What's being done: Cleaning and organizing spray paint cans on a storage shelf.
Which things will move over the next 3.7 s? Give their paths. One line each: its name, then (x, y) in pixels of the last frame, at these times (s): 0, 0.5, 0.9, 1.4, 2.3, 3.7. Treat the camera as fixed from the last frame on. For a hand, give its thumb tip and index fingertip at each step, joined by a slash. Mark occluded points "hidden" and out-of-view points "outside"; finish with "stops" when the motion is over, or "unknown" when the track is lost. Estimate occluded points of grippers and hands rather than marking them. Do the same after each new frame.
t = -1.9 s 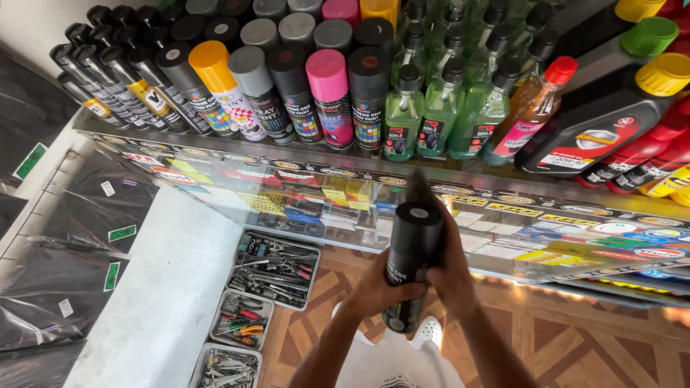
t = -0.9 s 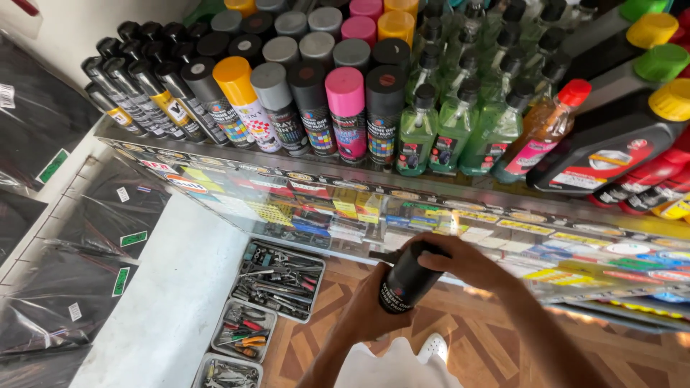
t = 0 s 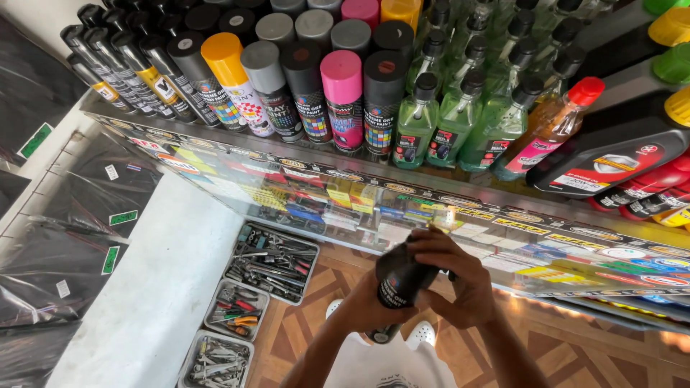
black spray can with white dot on cap: (399, 282) (409, 289) (418, 290) (403, 264) (282, 190) (327, 240)
dark wiping cloth: (423, 244) (423, 251) (419, 234) (414, 197) (332, 249) (437, 292)
left hand: (411, 314)/(409, 272) (417, 321)/(413, 274) (431, 301)/(419, 265) (412, 262)/(404, 247) (291, 208)/(286, 181) (342, 260)/(329, 226)
right hand: (422, 299)/(417, 263) (455, 297)/(430, 252) (432, 272)/(432, 235) (414, 249)/(421, 196) (338, 254)/(339, 230) (399, 304)/(395, 303)

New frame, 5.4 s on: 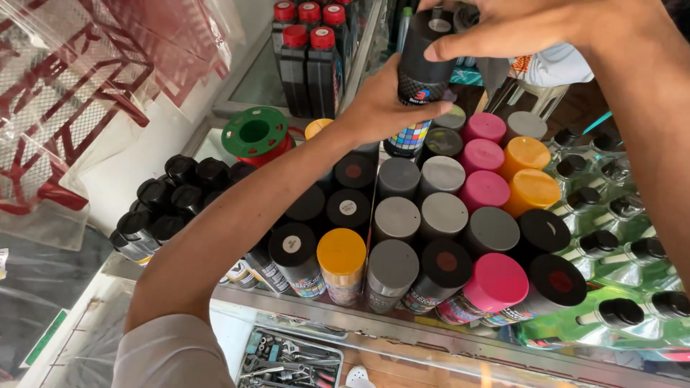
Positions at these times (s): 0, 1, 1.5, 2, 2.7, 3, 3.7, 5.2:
black spray can with white dot on cap: (420, 81) (399, 140) (393, 142) (392, 146) (395, 164) stops
black spray can with dark red dot on cap: (436, 277) (436, 277) (436, 277) (436, 277) (436, 277) (436, 277) (436, 277) outside
dark wiping cloth: (492, 67) (437, 143) (432, 147) (431, 143) (603, 113) (544, 105) (521, 353) outside
left hand: (444, 113)/(428, 74) (383, 153)/(384, 108) (385, 158)/(387, 119) (390, 161)/(386, 143) (337, 90)/(342, 92) (360, 90)/(364, 90) outside outside
right hand: (440, 54)/(431, 5) (412, 159)/(401, 130) (406, 163)/(402, 144) (412, 163)/(400, 141) (571, 104)/(574, 80) (542, 101)/(558, 75) outside/(493, 354) outside

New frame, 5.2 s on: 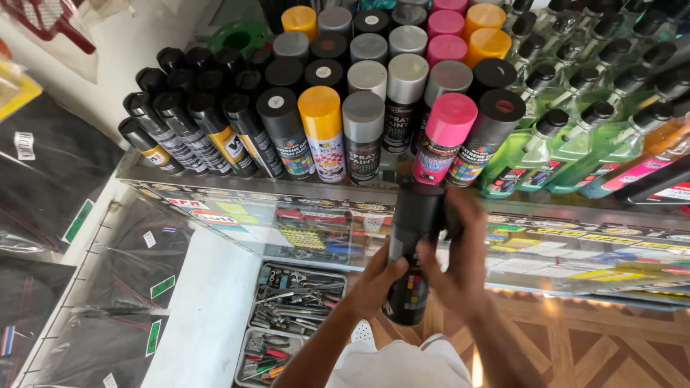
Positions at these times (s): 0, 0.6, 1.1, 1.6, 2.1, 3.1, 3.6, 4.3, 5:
black spray can with dark red dot on cap: (413, 253) (456, 263) (514, 283) (469, 274) (449, 275) (471, 282) (474, 281) (463, 285) (490, 287)
dark wiping cloth: (452, 216) (507, 255) (588, 314) (548, 319) (498, 309) (518, 309) (520, 306) (506, 334) (546, 269)
left hand: (409, 266)/(417, 236) (461, 272)/(463, 250) (551, 291)/(516, 268) (488, 280)/(468, 268) (457, 289)/(458, 267) (469, 290)/(484, 276) (478, 295)/(477, 272) (471, 294)/(478, 277) (503, 303)/(502, 279)
right hand: (418, 244)/(445, 196) (481, 342)/(494, 287) (568, 337)/(563, 313) (562, 383)/(528, 352) (499, 342)/(487, 308) (516, 349)/(508, 311) (514, 338)/(507, 302) (508, 357)/(501, 319) (525, 317)/(531, 266)

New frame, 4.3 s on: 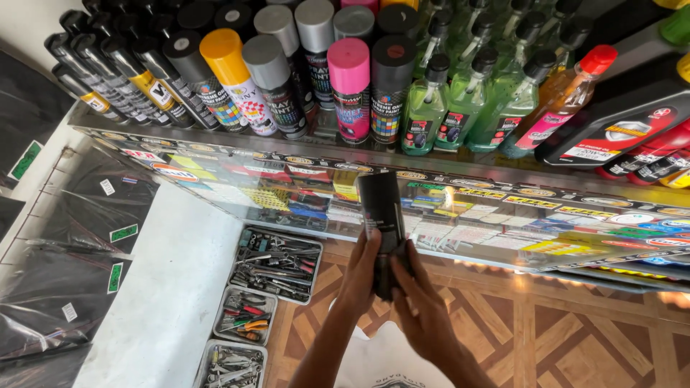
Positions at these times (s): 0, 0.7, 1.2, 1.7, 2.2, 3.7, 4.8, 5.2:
black spray can with dark red dot on cap: (384, 233) (409, 236) (430, 239) (460, 247) (463, 244) (379, 219) (412, 251) (409, 267)
dark wiping cloth: (397, 269) (439, 212) (458, 231) (489, 237) (501, 255) (408, 275) (435, 238) (394, 232)
left hand: (371, 233)/(390, 222) (400, 242)/(410, 225) (406, 239)/(427, 230) (449, 249)/(455, 236) (459, 252)/(459, 235) (405, 235)/(392, 214) (427, 284)/(407, 251) (415, 299)/(402, 257)
right hand: (397, 290)/(392, 256) (415, 255)/(425, 209) (438, 278)/(453, 222) (476, 295)/(483, 231) (493, 318)/(491, 247) (453, 298)/(403, 255) (401, 297)/(406, 248) (412, 246)/(402, 236)

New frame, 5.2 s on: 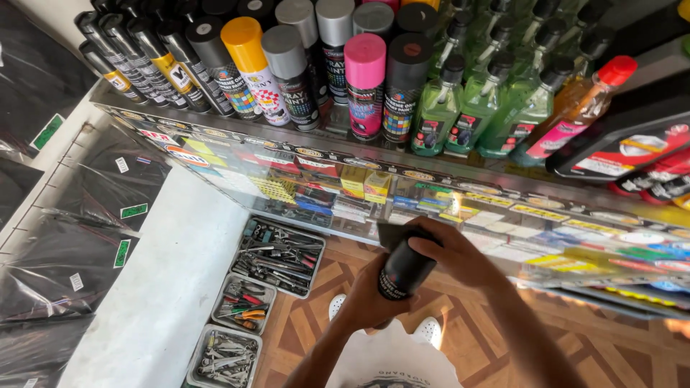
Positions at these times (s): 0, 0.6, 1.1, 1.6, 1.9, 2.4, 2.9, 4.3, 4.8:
black spray can with dark red dot on cap: (406, 269) (397, 286) (351, 230) (315, 187) (321, 143) (323, 97) (321, 88) (334, 79) (335, 81)
spray paint can with silver cap: (335, 46) (335, 46) (335, 46) (335, 46) (335, 46) (335, 46) (335, 46) (335, 46) (342, 12)
dark wiping cloth: (395, 234) (406, 249) (387, 261) (399, 205) (352, 139) (348, 73) hidden (368, 23) outside
left hand: (411, 301)/(401, 260) (407, 306)/(408, 273) (356, 243)/(358, 218) (332, 218)/(313, 182) (332, 180)/(311, 143) (341, 140)/(313, 107) (345, 128)/(308, 85) (333, 122)/(312, 101) (317, 146)/(307, 123)
right hand: (412, 249)/(402, 238) (405, 278)/(405, 242) (378, 296)/(383, 261) (382, 207)/(385, 185) (344, 162)/(312, 91) (339, 101)/(318, 57) (340, 84)/(324, 41) outside (355, 29)/outside

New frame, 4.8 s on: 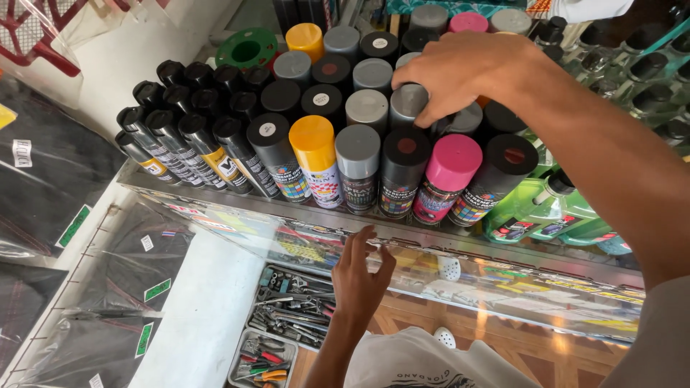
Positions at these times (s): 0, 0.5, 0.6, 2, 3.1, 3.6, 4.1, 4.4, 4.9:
spray paint can with silver cap: (410, 107) (429, 67) (433, 70) (504, 324) (482, 326) (452, 311) (437, 311) (480, 339) (472, 334)
dark wiping cloth: (477, 83) (494, 46) (527, 65) (533, 347) (516, 373) (486, 375) outside (509, 369) (495, 387)
left hand: (382, 250)/(372, 228) (358, 225)/(346, 202) (354, 211)/(318, 171) (493, 343)/(492, 307) (479, 341)/(470, 308) (441, 329)/(442, 301) (438, 326)/(430, 287) (476, 348)/(470, 310) (483, 356)/(469, 319)
right hand: (427, 125)/(406, 85) (458, 86)/(443, 41) (460, 111)/(449, 61) outside/(527, 378) outside/(511, 374) outside/(486, 373) outside/(482, 360) (516, 371)/(523, 329) outside/(513, 343)

